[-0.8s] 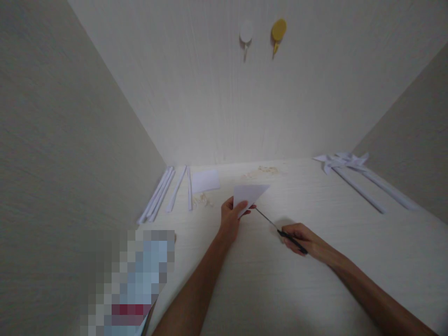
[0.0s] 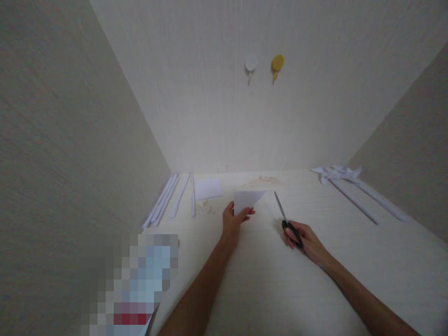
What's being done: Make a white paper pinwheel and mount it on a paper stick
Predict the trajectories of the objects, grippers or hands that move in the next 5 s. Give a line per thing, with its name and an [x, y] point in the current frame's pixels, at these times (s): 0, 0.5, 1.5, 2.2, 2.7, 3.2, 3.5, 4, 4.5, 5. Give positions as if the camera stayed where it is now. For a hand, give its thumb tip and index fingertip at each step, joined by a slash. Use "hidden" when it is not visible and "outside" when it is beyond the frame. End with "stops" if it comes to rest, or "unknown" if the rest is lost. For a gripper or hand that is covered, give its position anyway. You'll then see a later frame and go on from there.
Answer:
white paper square: [246, 201] [244, 202] [243, 201] [256, 209] [259, 211] [255, 213] stops
black-handled scissors: [286, 221] [298, 221] [269, 208] [266, 204] stops
left hand: [250, 207]/[245, 203] [249, 208]/[244, 204] [244, 205]/[245, 204] [254, 210]/[258, 206] [262, 217]/[262, 210] [240, 202]/[248, 209] [243, 204]/[244, 213] [242, 203]/[242, 213] [258, 217]/[253, 207] [256, 214]/[252, 207]
right hand: [285, 229]/[290, 242] [285, 214]/[288, 220] [271, 204]/[269, 201] [270, 196]/[262, 197] [268, 198]/[263, 201] [266, 203]/[265, 203] [266, 203]/[265, 205] [264, 203]/[264, 205] [263, 202]/[261, 204] [263, 203]/[258, 203]

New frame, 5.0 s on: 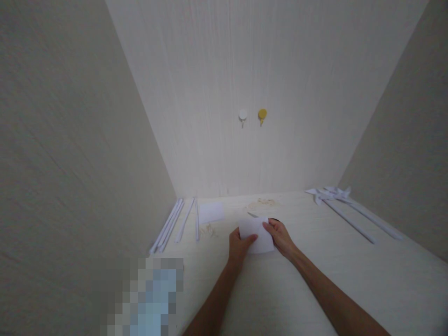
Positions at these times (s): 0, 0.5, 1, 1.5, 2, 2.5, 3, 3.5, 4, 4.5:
white paper square: [256, 235] [243, 229] [240, 225] [240, 226] [240, 226] [241, 225] [250, 230] [258, 233] [254, 228] [241, 222]
black-handled scissors: [254, 216] [254, 216] [266, 222] [266, 221] [266, 221] [268, 215] [278, 218] [282, 220] [280, 219] [277, 235]
left hand: [257, 235]/[253, 229] [247, 228]/[241, 227] [238, 224]/[235, 225] [238, 225]/[235, 223] [239, 226]/[235, 224] [239, 226]/[235, 223] [249, 230]/[244, 225] [255, 233]/[252, 230] [250, 225]/[251, 228] [237, 222]/[238, 223]
right hand: [263, 224]/[259, 224] [268, 220]/[266, 221] [271, 224]/[270, 221] [271, 224]/[272, 224] [271, 224]/[272, 223] [272, 221]/[271, 220] [267, 223]/[265, 222] [269, 225]/[275, 231] [267, 225]/[272, 233] [273, 242]/[273, 252]

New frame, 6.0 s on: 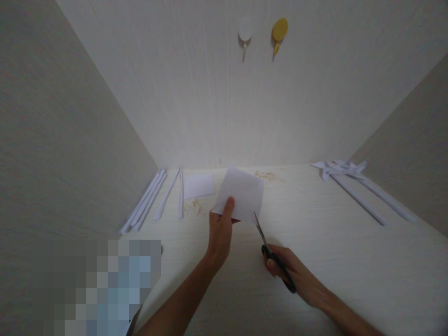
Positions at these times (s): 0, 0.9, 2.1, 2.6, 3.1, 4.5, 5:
white paper square: [239, 196] [240, 196] [241, 196] [241, 197] [240, 197] [243, 199] [249, 204]
left hand: [233, 198]/[239, 198] [233, 199]/[238, 199] [234, 199]/[237, 197] [234, 199]/[237, 195] [234, 199]/[236, 197] [236, 201]/[237, 197] [242, 205]/[246, 209]

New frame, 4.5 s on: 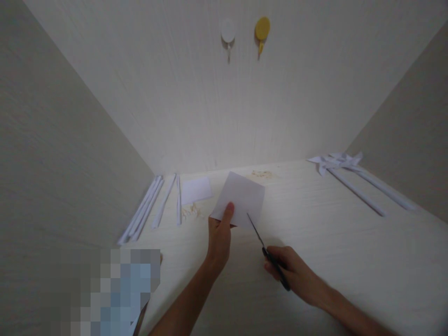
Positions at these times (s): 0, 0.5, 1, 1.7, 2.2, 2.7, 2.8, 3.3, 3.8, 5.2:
white paper square: [239, 202] [245, 206] [245, 206] [246, 208] [245, 209] [253, 208] [251, 210] [227, 191] [235, 196] [239, 198]
left hand: [232, 204]/[233, 200] [238, 208]/[243, 211] [238, 209]/[241, 208] [240, 210]/[245, 214] [238, 204]/[238, 204] [247, 218]/[243, 227] [252, 222]/[247, 231] [236, 203]/[232, 200] [242, 207]/[237, 197] [244, 210]/[241, 201]
right hand: [259, 263]/[274, 274] [261, 260]/[273, 272] [260, 261]/[274, 272] [260, 259]/[274, 272] [260, 260]/[274, 272] [268, 249]/[276, 266] [269, 249]/[277, 266] [261, 259]/[272, 267] stops

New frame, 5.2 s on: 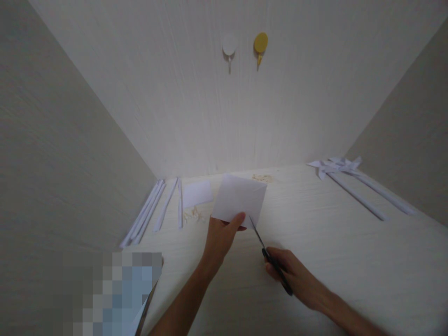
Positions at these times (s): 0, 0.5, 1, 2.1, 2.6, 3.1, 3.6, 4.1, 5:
white paper square: [239, 202] [240, 201] [240, 201] [247, 208] [247, 208] [251, 212] [250, 212] [250, 211] [254, 211]
left hand: [245, 213]/[241, 204] [244, 212]/[240, 204] [244, 212]/[241, 207] [252, 220]/[251, 215] [252, 221]/[251, 217] [255, 223]/[254, 219] [255, 223]/[253, 219] [255, 222]/[252, 218] [244, 213]/[242, 217]
right hand: [260, 264]/[270, 274] [260, 262]/[274, 276] [261, 263]/[274, 275] [261, 260]/[273, 273] [261, 260]/[272, 273] [261, 258]/[272, 271] [260, 257]/[272, 271] [261, 258]/[271, 271] [264, 256]/[278, 271]

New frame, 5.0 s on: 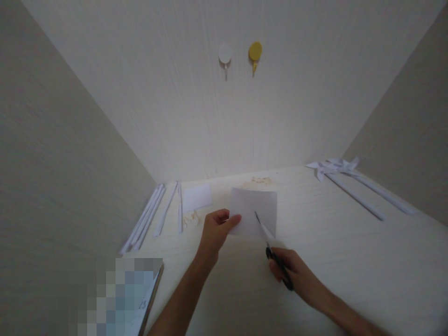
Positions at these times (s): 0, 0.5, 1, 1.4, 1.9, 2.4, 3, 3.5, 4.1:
white paper square: [253, 214] [257, 221] [257, 222] [239, 205] [234, 202] [236, 202] stops
left hand: [244, 216]/[242, 220] [260, 235]/[256, 225] [252, 227]/[251, 229] [235, 212]/[235, 212] [230, 210]/[232, 208] [233, 210]/[234, 208] stops

